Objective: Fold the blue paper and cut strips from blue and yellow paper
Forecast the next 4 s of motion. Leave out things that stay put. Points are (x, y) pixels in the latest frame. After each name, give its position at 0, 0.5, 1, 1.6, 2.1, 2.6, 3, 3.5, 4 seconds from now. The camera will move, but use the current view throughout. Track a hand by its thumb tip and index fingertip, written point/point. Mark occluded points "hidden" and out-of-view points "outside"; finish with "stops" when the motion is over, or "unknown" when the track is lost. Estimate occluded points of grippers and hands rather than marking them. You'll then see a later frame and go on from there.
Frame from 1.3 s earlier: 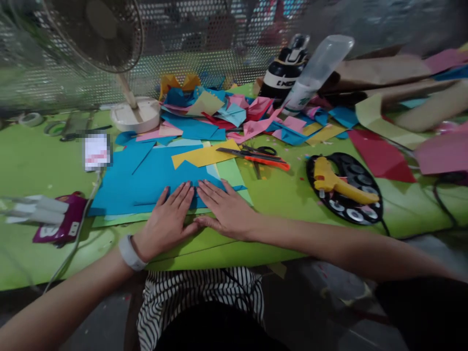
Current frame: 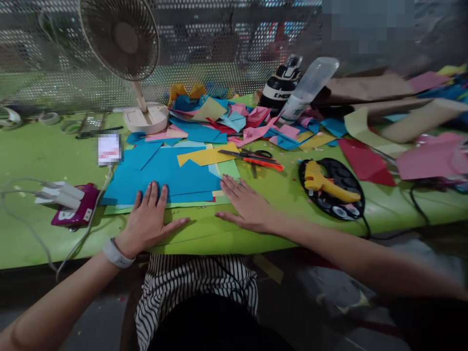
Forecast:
folded blue paper triangle: (190, 179) (191, 182) (188, 180) (189, 183) (178, 185) (189, 182) stops
left hand: (186, 222)/(166, 187) (164, 212)/(148, 186) (235, 203)/(213, 176) (180, 214)/(160, 183) (182, 217)/(161, 184) (180, 215)/(161, 183) (177, 208)/(161, 183) (205, 193)/(190, 194) (192, 198)/(181, 196)

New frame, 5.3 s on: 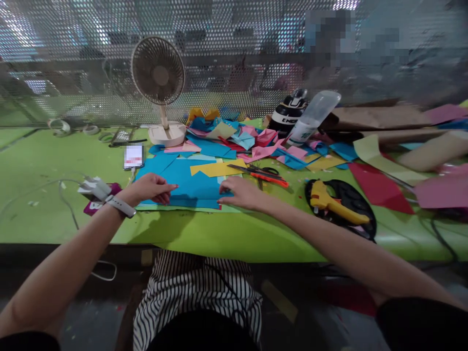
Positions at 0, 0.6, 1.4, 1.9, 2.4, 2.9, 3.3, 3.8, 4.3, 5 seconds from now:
folded blue paper triangle: (197, 189) (198, 165) (199, 176) (203, 172) (207, 167) (201, 173) (208, 181) (210, 182) (210, 174) (217, 181)
left hand: (181, 192)/(168, 197) (199, 172)/(193, 182) (198, 177)/(190, 183) (198, 176)/(192, 180) (200, 172)/(194, 176) (198, 172)/(195, 179) (201, 177)/(197, 182) (207, 186)/(202, 189) (210, 190)/(212, 194) (217, 201)/(218, 204)
right hand: (218, 202)/(222, 196) (204, 192)/(210, 193) (210, 204)/(195, 205) (210, 212)/(194, 205) (219, 168)/(220, 169) (221, 185)/(211, 171) (211, 203)/(197, 201) (212, 204)/(198, 204) (208, 186)/(212, 192) (212, 175)/(217, 167)

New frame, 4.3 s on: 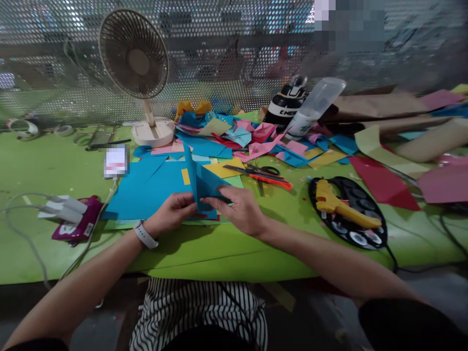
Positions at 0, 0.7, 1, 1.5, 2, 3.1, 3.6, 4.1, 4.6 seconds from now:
folded blue paper triangle: (205, 185) (214, 193) (225, 207) (225, 209) (224, 207) (223, 209) (203, 187) (198, 180) (195, 174)
left hand: (206, 206)/(208, 208) (215, 218)/(216, 219) (219, 224)/(215, 232) (216, 216)/(194, 227) (217, 223)/(209, 227) (215, 212)/(201, 223) (198, 193)/(185, 206) (194, 189)/(181, 203) (190, 180)/(184, 190)
right hand: (203, 201)/(208, 206) (208, 189)/(212, 177) (208, 190)/(218, 196) (208, 188)/(223, 197) (212, 180)/(222, 194) (212, 181)/(223, 195) (226, 197)/(222, 199) (227, 198)/(231, 204) (207, 194)/(205, 191)

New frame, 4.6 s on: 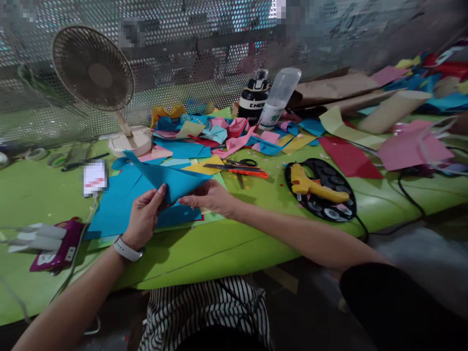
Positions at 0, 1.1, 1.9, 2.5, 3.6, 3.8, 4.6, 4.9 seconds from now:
folded blue paper triangle: (171, 182) (164, 179) (166, 182) (149, 171) (165, 187) (162, 187) (158, 179) (165, 188)
black-handled scissors: (242, 163) (242, 163) (242, 163) (242, 163) (233, 170) (237, 168) (239, 167) (254, 162)
orange utility knife: (244, 172) (244, 172) (244, 172) (244, 172) (234, 181) (231, 177) stops
left hand: (166, 189)/(163, 199) (163, 187)/(161, 198) (166, 192)/(165, 200) (153, 182)/(148, 190) (161, 190)/(157, 190) (161, 189)/(155, 192) (155, 188)/(149, 187) (158, 191)/(155, 188)
right hand: (183, 200)/(184, 196) (200, 173)/(196, 180) (197, 174)/(200, 191) (247, 157)/(250, 159) (231, 175)/(243, 175) (242, 171)/(249, 171) (246, 171)/(249, 170) (261, 165)/(265, 162)

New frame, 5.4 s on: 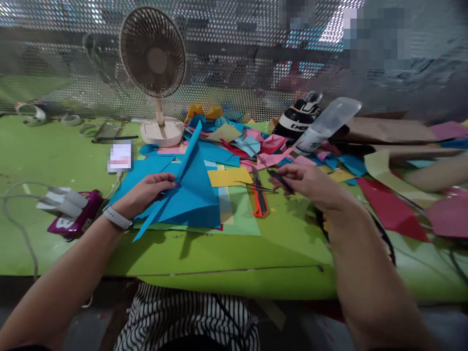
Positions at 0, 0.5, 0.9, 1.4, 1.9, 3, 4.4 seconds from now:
black-handled scissors: (275, 176) (238, 208) (236, 209) (234, 207) (234, 207) (234, 206) (231, 208)
left hand: (179, 184)/(177, 180) (170, 175)/(168, 170) (172, 178)/(171, 172) (171, 177)/(171, 171) (171, 177)/(171, 171) (172, 177)/(171, 171) (176, 181)/(175, 176)
right hand: (269, 181)/(272, 181) (237, 228)/(244, 219) (236, 228)/(243, 221) (237, 224)/(241, 221) (236, 226)/(242, 221) stops

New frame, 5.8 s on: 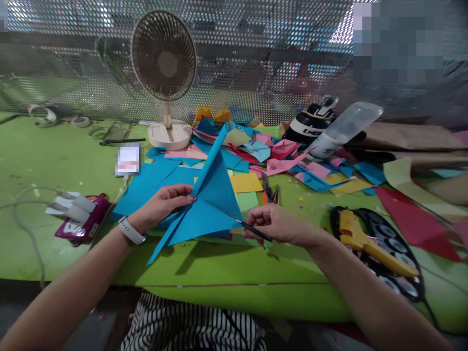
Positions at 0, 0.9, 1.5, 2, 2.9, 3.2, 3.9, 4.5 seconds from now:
folded blue paper triangle: (208, 203) (210, 205) (210, 206) (203, 195) (191, 221) (192, 218) (192, 219) (197, 217)
black-handled scissors: (238, 221) (234, 222) (234, 221) (259, 210) (289, 196) stops
left hand: (197, 201)/(195, 193) (197, 202)/(197, 194) (197, 202)/(197, 194) (192, 193)/(189, 190) (193, 209)/(198, 204) (189, 213)/(193, 206) (187, 210)/(189, 207) (186, 209)/(189, 207)

